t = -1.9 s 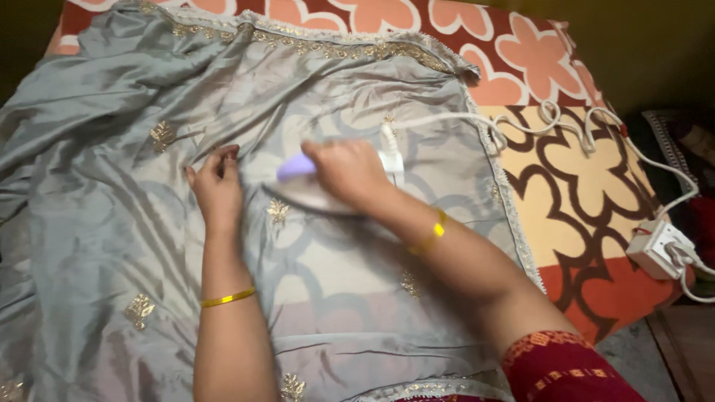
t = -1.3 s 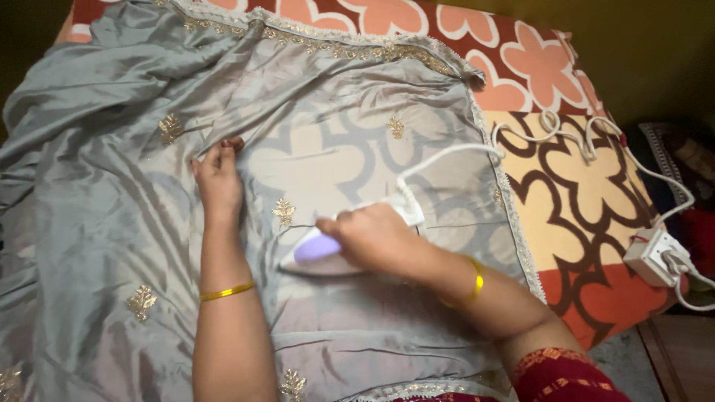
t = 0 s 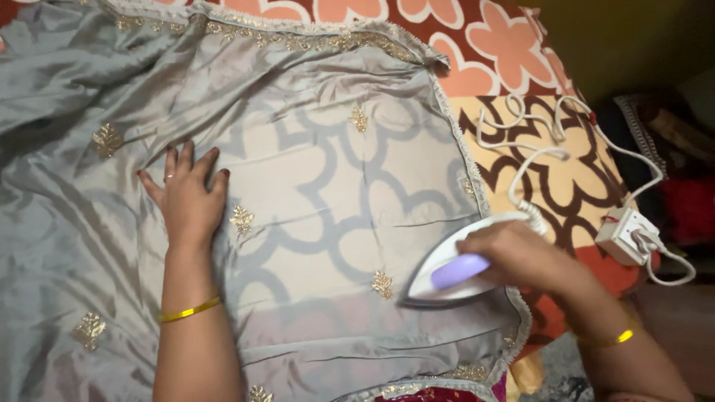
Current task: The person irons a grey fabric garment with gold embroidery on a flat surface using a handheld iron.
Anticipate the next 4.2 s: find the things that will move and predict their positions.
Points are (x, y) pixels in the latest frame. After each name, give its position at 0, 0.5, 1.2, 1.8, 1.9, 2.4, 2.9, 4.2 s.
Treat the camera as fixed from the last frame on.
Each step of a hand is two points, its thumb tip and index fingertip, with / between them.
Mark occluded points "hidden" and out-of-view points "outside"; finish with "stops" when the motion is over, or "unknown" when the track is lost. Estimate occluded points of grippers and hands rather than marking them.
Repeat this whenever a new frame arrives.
white and purple iron: (469, 268) (552, 77) (542, 50) (622, 48) (669, 60) (597, 26) (518, 51) (509, 51)
grey garment with gold embroidery: (235, 218) (235, 218) (235, 218) (235, 218) (235, 218) (235, 218) (235, 218) (212, 251)
left hand: (225, 175)/(216, 151) (219, 174)/(211, 154) (217, 178)/(209, 159) (212, 178)/(207, 161) (211, 178)/(206, 162) (207, 177)/(202, 160) (203, 176)/(199, 160) outside
right hand: (478, 269)/(463, 253) (560, 75)/(580, 63) (551, 72)/(577, 65) (605, 65)/(651, 46) (656, 52)/(714, 29) (608, 31)/(655, 12) (516, 71)/(545, 55) (468, 277)/(462, 263)

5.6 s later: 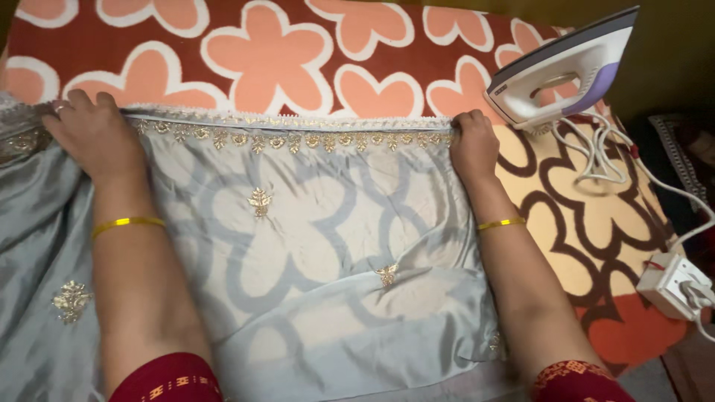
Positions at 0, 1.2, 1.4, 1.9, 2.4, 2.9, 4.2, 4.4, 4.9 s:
white and purple iron: (562, 74) (562, 74) (562, 74) (562, 74) (562, 74) (562, 74) (401, 271) (408, 219) (430, 171)
grey garment with gold embroidery: (240, 257) (229, 265) (234, 278) (233, 288) (236, 290) (238, 278) (241, 273) stops
left hand: (105, 123)/(104, 114) (291, 314)/(287, 304) (299, 393)/(305, 373) (295, 391)/(299, 382) (435, 362)/(451, 325) (460, 400)/(494, 344) (260, 180)/(247, 150) stops
right hand: (459, 127)/(456, 123) (482, 236)/(492, 235) (489, 286)/(502, 281) (510, 309)/(501, 283) (479, 217)/(468, 199) (472, 156)/(464, 139) (401, 259)/(392, 249) (398, 207)/(408, 188) (424, 160)/(423, 133)

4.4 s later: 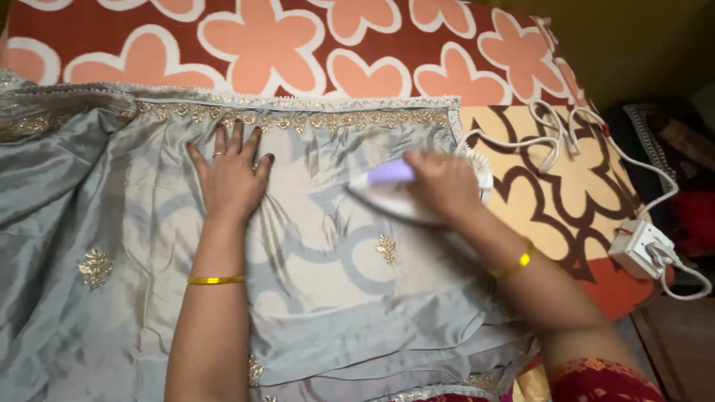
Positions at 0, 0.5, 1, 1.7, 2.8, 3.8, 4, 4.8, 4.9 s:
white and purple iron: (413, 190) (432, 147) (439, 236) (393, 157) (329, 209) (319, 132) (412, 129) (302, 123) (324, 121)
left hand: (270, 158)/(257, 130) (270, 157)/(258, 129) (269, 158)/(256, 130) (267, 154)/(254, 125) (200, 155)/(183, 132) (195, 163)/(188, 138) (193, 162)/(186, 138) stops
right hand: (402, 181)/(412, 162) (425, 138)/(424, 113) (439, 224)/(434, 212) (392, 148)/(382, 128) (328, 192)/(312, 180) (317, 108)/(321, 89) (403, 114)/(410, 91) (308, 105)/(308, 89) (330, 101)/(326, 87)

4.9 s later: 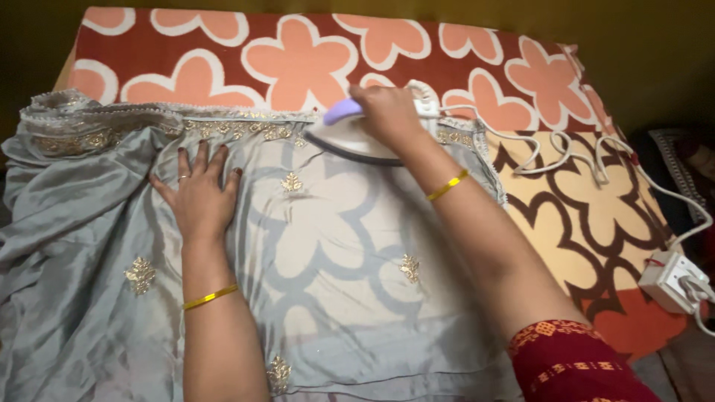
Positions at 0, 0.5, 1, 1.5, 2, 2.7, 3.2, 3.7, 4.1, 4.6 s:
white and purple iron: (369, 131) (512, 132) (571, 88) (548, 63) (537, 64) stops
grey garment with gold embroidery: (268, 262) (268, 262) (268, 262) (268, 262) (268, 262) (262, 265) (321, 280) (327, 271) (328, 249) (330, 233)
left hand: (236, 171)/(223, 146) (236, 173)/(224, 148) (236, 170)/(223, 145) (237, 167)/(224, 143) (236, 169)/(222, 154) (258, 336)/(259, 328) (493, 337)/(490, 329) (281, 179)/(277, 162) (156, 120)/(155, 119) (212, 104)/(206, 95)
right hand: (362, 114)/(360, 101) (499, 124)/(504, 100) (573, 80)/(589, 58) (557, 77)/(587, 70) (469, 131)/(488, 113) (370, 151)/(362, 137) (542, 160)/(521, 138) (532, 142)/(518, 131) (463, 145)/(465, 140) (482, 124)/(481, 117)

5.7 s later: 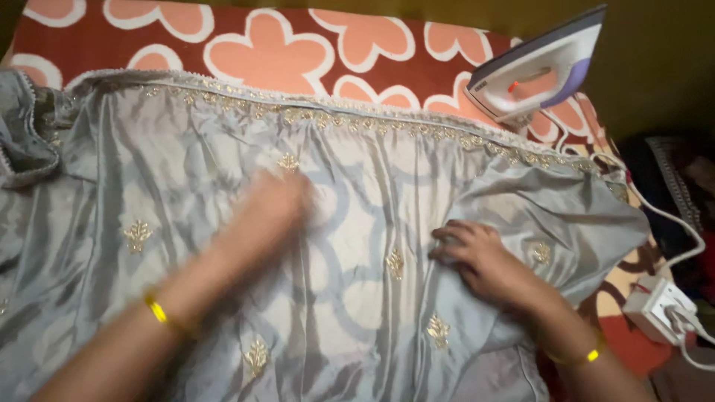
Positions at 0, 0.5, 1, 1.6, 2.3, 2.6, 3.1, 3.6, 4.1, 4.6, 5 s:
white and purple iron: (536, 70) (536, 70) (536, 70) (536, 70) (486, 147) (423, 267) (437, 194) (457, 207) (374, 177) (351, 184) (328, 214)
grey garment with gold embroidery: (307, 240) (294, 271) (290, 273) (288, 280) (272, 288) (272, 279) stops
left hand: (299, 215)/(299, 210) outside outside (243, 238)/(223, 206) (129, 243)/(113, 245) (231, 229)/(211, 208) (310, 234)/(286, 199) (301, 227)/(274, 193) (252, 217)/(214, 191) (246, 214)/(212, 190) (217, 202)/(195, 183)
right hand: (461, 263)/(435, 253) (498, 323)/(487, 306) (556, 329)/(545, 321) (529, 127)/(570, 107) (485, 127)/(495, 106) (408, 255)/(405, 226) (419, 177)/(427, 157) (447, 197)/(438, 178) (360, 169)/(360, 146) (339, 176)/(335, 160) (316, 199)/(309, 187)

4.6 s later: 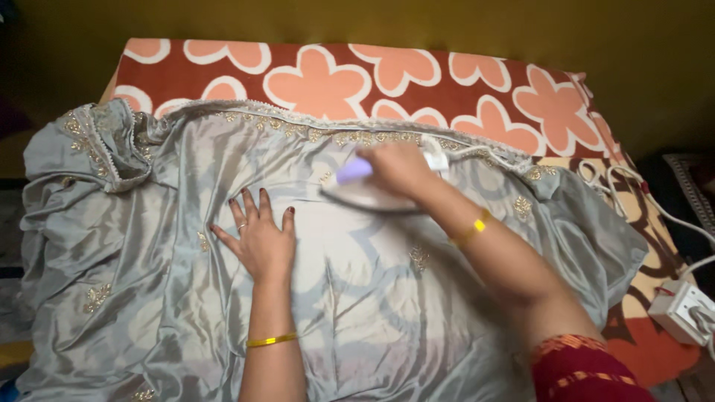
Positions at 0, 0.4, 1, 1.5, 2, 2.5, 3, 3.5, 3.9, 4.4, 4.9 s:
white and purple iron: (380, 182) (361, 207) (334, 184) (427, 263) (495, 185) (502, 281) (682, 98) (546, 80) (531, 86) stops
left hand: (289, 211)/(260, 191) (265, 201)/(247, 186) (263, 201)/(248, 189) (272, 203)/(258, 194) (280, 210)/(258, 196) (277, 214)/(256, 196) (275, 216)/(255, 198) (276, 214)/(255, 197) (265, 214)/(249, 199) (211, 256)/(185, 251) (199, 159)/(190, 157)
right hand: (369, 175)/(365, 161) (351, 195)/(344, 184) (320, 172)/(317, 163) (421, 255)/(409, 241) (479, 167)/(488, 149) (511, 274)/(497, 252) (685, 99)/(709, 75) (559, 88)/(583, 73) (539, 117)/(573, 94) (516, 276)/(544, 264) (527, 183)/(533, 173)

